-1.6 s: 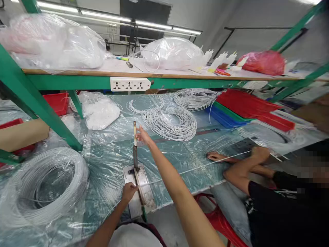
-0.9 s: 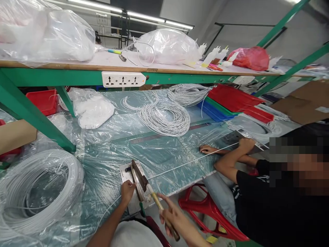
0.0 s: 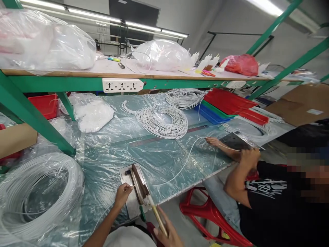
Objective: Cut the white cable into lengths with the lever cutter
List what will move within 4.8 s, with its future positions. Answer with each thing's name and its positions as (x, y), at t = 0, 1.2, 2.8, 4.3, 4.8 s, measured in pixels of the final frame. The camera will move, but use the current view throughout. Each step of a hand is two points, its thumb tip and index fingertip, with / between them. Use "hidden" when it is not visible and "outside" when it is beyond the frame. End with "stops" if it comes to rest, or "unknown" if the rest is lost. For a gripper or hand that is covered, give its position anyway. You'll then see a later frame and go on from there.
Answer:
cutter lever with wooden handle: (151, 201) (131, 145) stops
white cable strand: (129, 188) (137, 175) (143, 192) (83, 220) (129, 195)
left hand: (133, 185)/(130, 191) (133, 156)/(131, 150) (141, 195)/(140, 209) unknown
right hand: (157, 224)/(155, 207) (132, 218)/(128, 232) (172, 201)/(165, 191) (78, 214)/(72, 228) unknown

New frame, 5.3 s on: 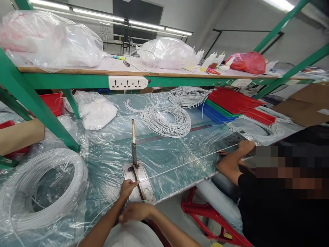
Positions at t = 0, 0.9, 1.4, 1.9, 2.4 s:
cutter lever with wooden handle: (134, 143) (145, 163) (152, 195) (150, 197) (141, 150)
white cable strand: (136, 183) (137, 183) (136, 183) (133, 184) (117, 182)
left hand: (139, 180)/(134, 187) (137, 181)/(133, 187) (138, 180)/(132, 186) (138, 180)/(131, 188) (124, 180)/(121, 187)

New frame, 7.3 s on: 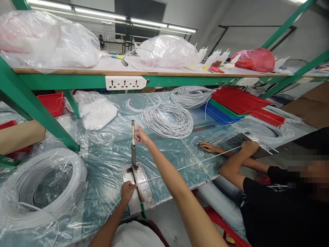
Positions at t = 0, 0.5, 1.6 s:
cutter lever with wooden handle: (133, 143) (151, 191) (151, 191)
right hand: (139, 124)/(132, 131) (156, 205)/(154, 193) (157, 216)/(155, 199)

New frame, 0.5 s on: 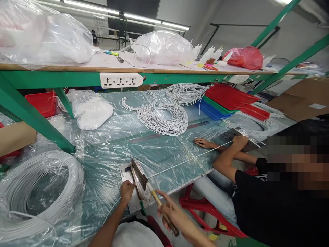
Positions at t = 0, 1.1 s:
right hand: (156, 204)/(154, 191) (158, 215)/(155, 197)

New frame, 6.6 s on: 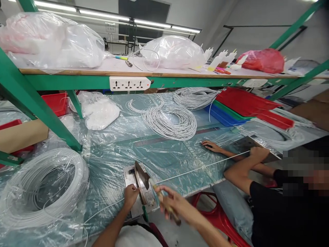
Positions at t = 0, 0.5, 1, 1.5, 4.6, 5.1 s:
cutter lever with wooden handle: (153, 185) (153, 199) (153, 198) (137, 145) stops
white cable strand: (137, 189) (138, 189) (131, 188) hidden (83, 219) (134, 195)
right hand: (158, 194)/(157, 190) (156, 220)/(154, 223) (159, 224)/(156, 212) (139, 127)/(134, 130) (89, 206)/(79, 218) unknown

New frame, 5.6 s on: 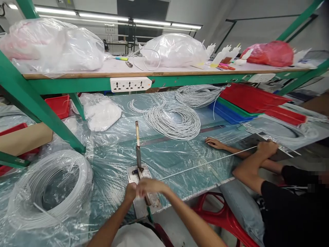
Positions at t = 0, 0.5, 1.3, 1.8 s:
cutter lever with wooden handle: (138, 145) (139, 145) (157, 200) (154, 204)
right hand: (134, 183)/(137, 183) (144, 125)/(135, 133) (160, 219)/(160, 224) (158, 224)/(155, 224)

